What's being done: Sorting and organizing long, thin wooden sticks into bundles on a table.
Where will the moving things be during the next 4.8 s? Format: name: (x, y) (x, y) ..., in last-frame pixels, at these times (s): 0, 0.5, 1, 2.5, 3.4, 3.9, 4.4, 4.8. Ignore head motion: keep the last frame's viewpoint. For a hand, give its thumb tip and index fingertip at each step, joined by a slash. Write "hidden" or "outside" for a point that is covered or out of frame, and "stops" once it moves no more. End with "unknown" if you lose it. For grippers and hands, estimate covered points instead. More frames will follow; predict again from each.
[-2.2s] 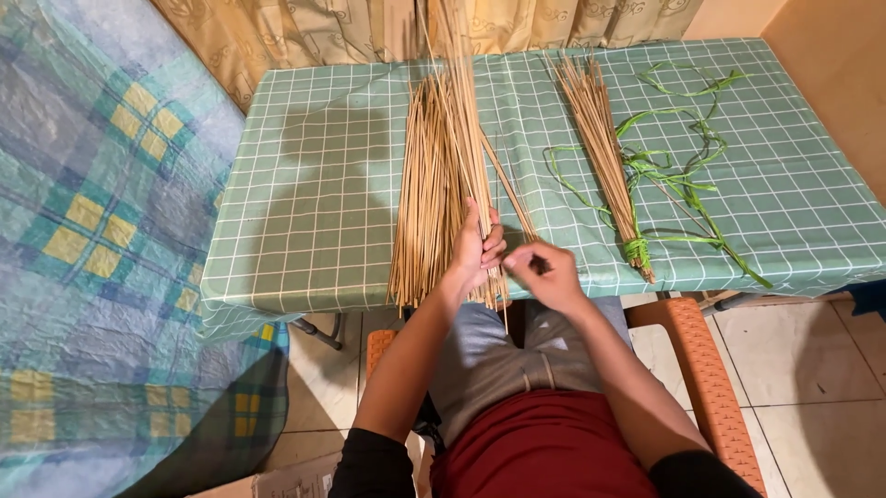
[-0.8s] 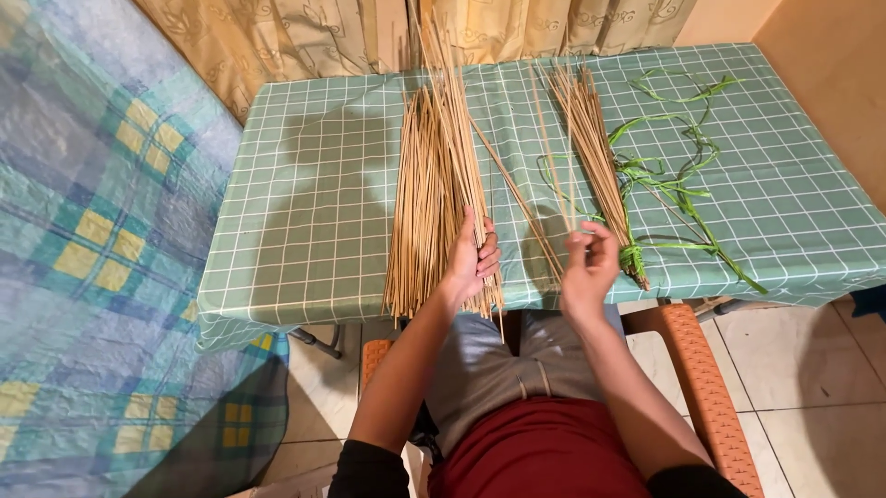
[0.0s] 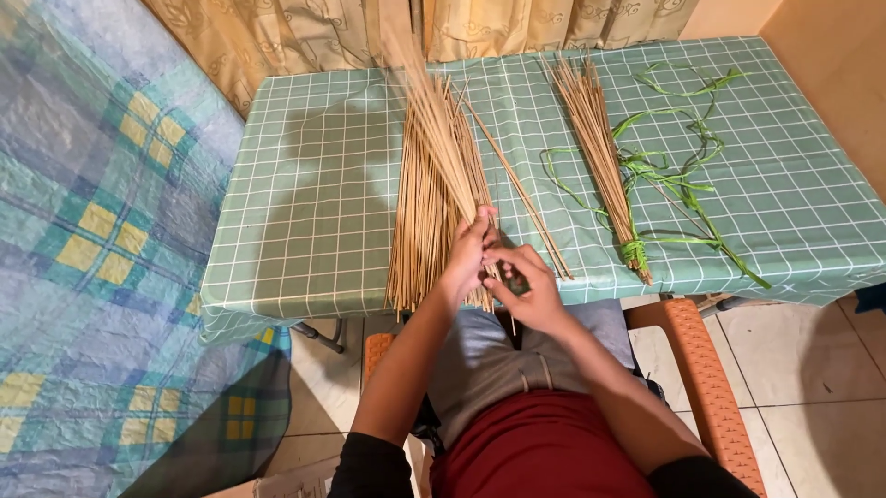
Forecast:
bunch of long thin wooden sticks: (446, 155) (462, 152) (463, 143) (467, 146) (441, 154) (462, 145) (467, 139) (475, 137)
long thin wooden stick: (518, 188) (518, 188) (518, 188) (541, 165) hidden hidden hidden hidden
thin pale wooden stick: hidden hidden hidden (531, 172) (531, 172) (531, 172) (530, 170) (548, 188)
left hand: (480, 206)/(495, 214) (486, 207)/(497, 226) (462, 203)/(489, 229) (469, 205)/(492, 226) (460, 199)/(483, 224) (461, 203)/(490, 224) (463, 200)/(499, 215) (473, 201)/(505, 214)
right hand: (486, 280)/(487, 256) (484, 278)/(498, 238) (484, 284)/(495, 242) (566, 239)/(565, 237) (486, 318)/(489, 265) (483, 280)/(507, 274) (549, 246)/(559, 235) (562, 244)/(565, 245)

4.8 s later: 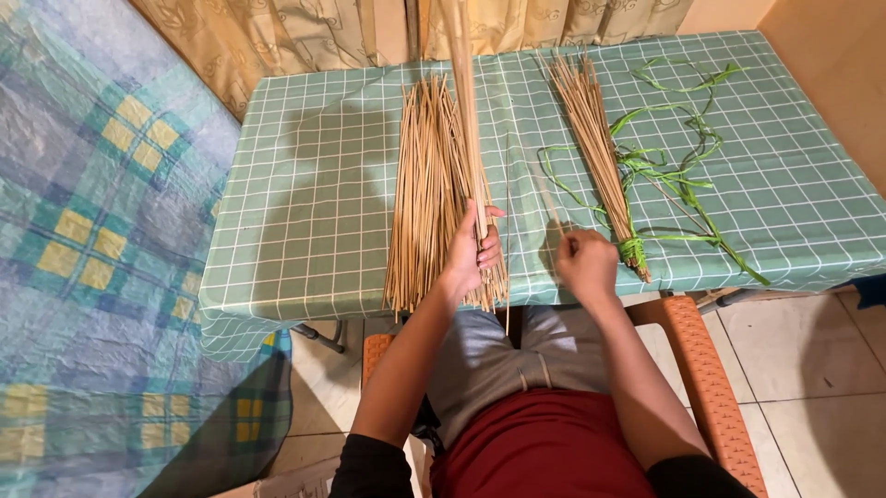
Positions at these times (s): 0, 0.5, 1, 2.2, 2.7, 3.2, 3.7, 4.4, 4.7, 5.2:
bunch of long thin wooden sticks: (469, 136) (474, 141) (481, 144) (452, 157) (458, 153) (466, 152) (464, 148) (458, 146) (465, 147) (454, 152)
thin pale wooden stick: (544, 187) (495, 166) (496, 168) hidden hidden hidden hidden hidden hidden hidden
left hand: (468, 201)/(501, 214) (476, 202)/(506, 215) (473, 207)/(491, 224) (480, 208)/(482, 213) (452, 204)/(484, 214) (466, 204)/(490, 216) (461, 201)/(488, 214) (454, 204)/(487, 215) (475, 202)/(492, 216) (487, 208)/(487, 220)
right hand: (560, 243)/(563, 243) (503, 258)/(501, 255) (500, 260)/(498, 255) (486, 297)/(496, 231) (494, 283)/(500, 236) (488, 287)/(493, 235) (500, 268)/(506, 237) (525, 293)/(522, 288) (510, 259)/(523, 237) (479, 302)/(481, 274)

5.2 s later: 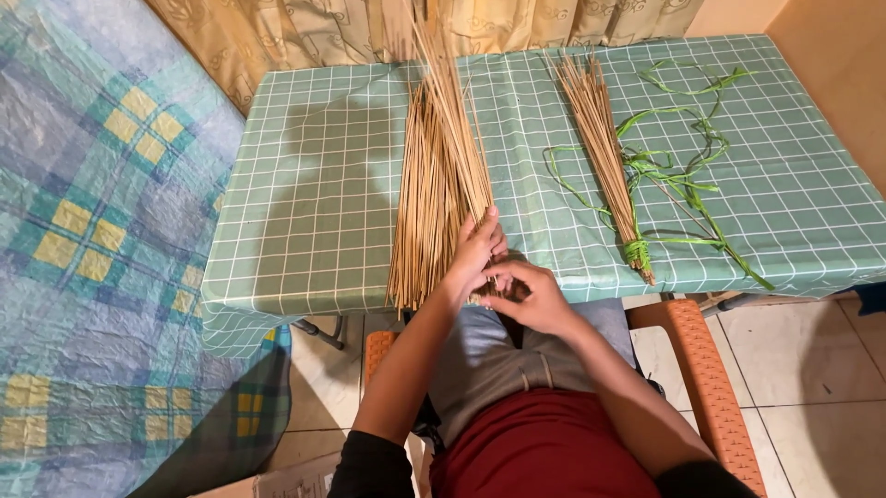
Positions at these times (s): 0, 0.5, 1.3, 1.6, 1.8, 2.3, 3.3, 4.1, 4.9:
bunch of long thin wooden sticks: (460, 149) (467, 141) (465, 140) (465, 138) (465, 139) (467, 141) (442, 141) (456, 140) (457, 140)
thin wooden stick: hidden hidden hidden (504, 178) (517, 155) (526, 151) hidden hidden hidden
left hand: (492, 207)/(492, 219) (459, 202)/(493, 220) (459, 203)/(496, 216) (461, 203)/(498, 217) (461, 203)/(496, 218) (465, 202)/(498, 217) (490, 205)/(494, 226) (465, 203)/(494, 216) (463, 205)/(492, 219)
right hand: (482, 301)/(485, 273) (492, 279)/(505, 263) (510, 255)/(515, 239) (518, 251)/(524, 229) (526, 248)/(523, 219) (536, 246)/(539, 214) (507, 305)/(505, 236) (495, 297)/(499, 230) (558, 238)/(562, 243)

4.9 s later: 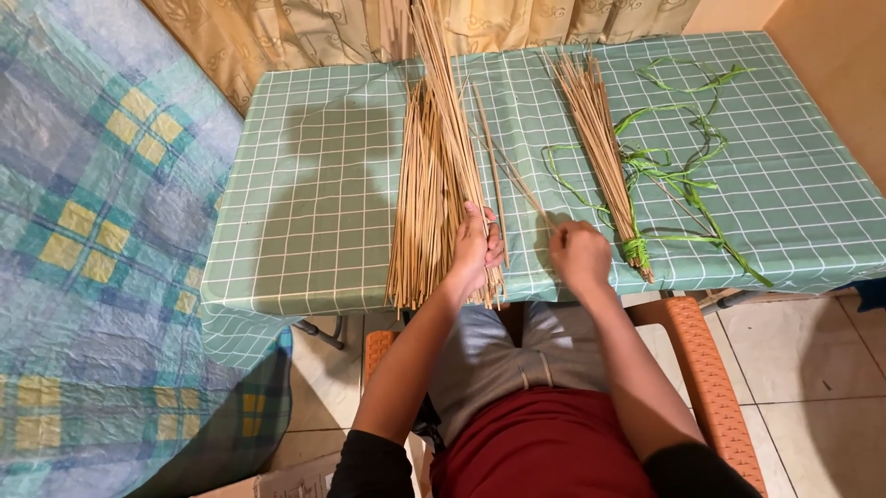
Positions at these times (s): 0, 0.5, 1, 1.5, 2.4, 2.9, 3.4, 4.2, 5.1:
bunch of long thin wooden sticks: (455, 138) (458, 135) (460, 140) (430, 161) (439, 153) (455, 142) (458, 137) (481, 138) (440, 138)
short wooden stick: (523, 187) (540, 148) hidden hidden hidden hidden hidden hidden hidden
thin brown wooden stick: (493, 173) (493, 173) (493, 173) (493, 173) (493, 173) (493, 173) (493, 173) (550, 160) hidden
left hand: (462, 204)/(491, 217) (465, 204)/(493, 217) (497, 207)/(500, 229) (487, 207)/(478, 230) (475, 200)/(480, 222) (483, 200)/(489, 222) (467, 202)/(489, 223) (475, 203)/(504, 218) (490, 213)/(478, 215)
right hand: (557, 236)/(561, 240) (570, 223)/(571, 223) (500, 259)/(499, 259) (532, 249)/(523, 235) (504, 321)/(499, 265) (497, 303)/(498, 262) (526, 243)/(532, 233) (573, 238)/(571, 234) (486, 293)/(500, 250)

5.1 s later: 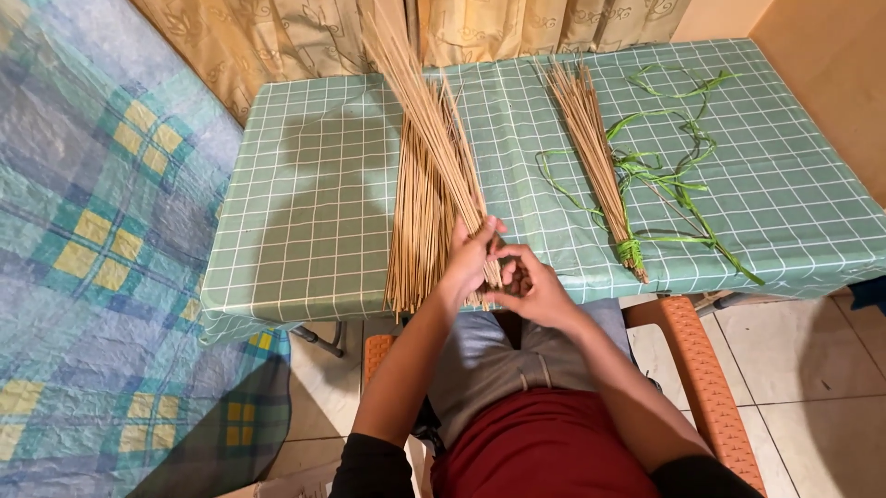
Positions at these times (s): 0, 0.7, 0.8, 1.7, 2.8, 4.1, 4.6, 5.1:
bunch of long thin wooden sticks: (438, 145) (450, 144) (444, 146) (448, 144) stops
thin tan wooden stick: hidden hidden hidden (503, 209) (503, 208) (528, 211) (525, 196) (520, 178)
left hand: (488, 217)/(476, 219) (469, 206)/(486, 232) (463, 207)/(483, 231) (474, 208)/(488, 232) (463, 205)/(487, 230) (459, 207)/(489, 238) (457, 207)/(488, 237) (456, 208)/(494, 230)
right hand: (486, 296)/(498, 254) (496, 276)/(500, 256) (512, 252)/(511, 249) (535, 235)/(530, 210) (489, 317)/(500, 260) (514, 247)/(531, 226) (538, 241)/(539, 217) (532, 232)/(534, 206)

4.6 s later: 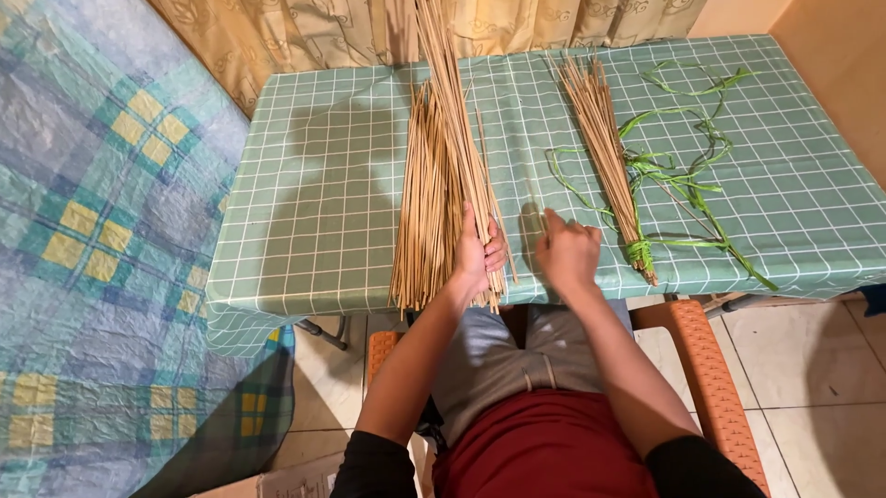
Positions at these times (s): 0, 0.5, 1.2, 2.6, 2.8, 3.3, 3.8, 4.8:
thin tan wooden stick: (530, 195) (526, 177) (504, 160) hidden hidden hidden hidden hidden
slender wooden stick: hidden hidden hidden (501, 229) (503, 215) (507, 183) (547, 143) hidden
left hand: (461, 204)/(492, 236) (459, 205)/(498, 229) (505, 209)/(516, 232) (474, 205)/(491, 221) (476, 203)/(495, 222) (483, 206)/(495, 224) (484, 206)/(495, 222) (503, 223)/(492, 229)
right hand: (543, 241)/(546, 216) (536, 232)/(540, 205) (510, 250)/(509, 227) (518, 252)/(521, 224) (511, 252)/(516, 233) (541, 242)/(541, 220) (566, 228)/(571, 199) (487, 285)/(488, 265)

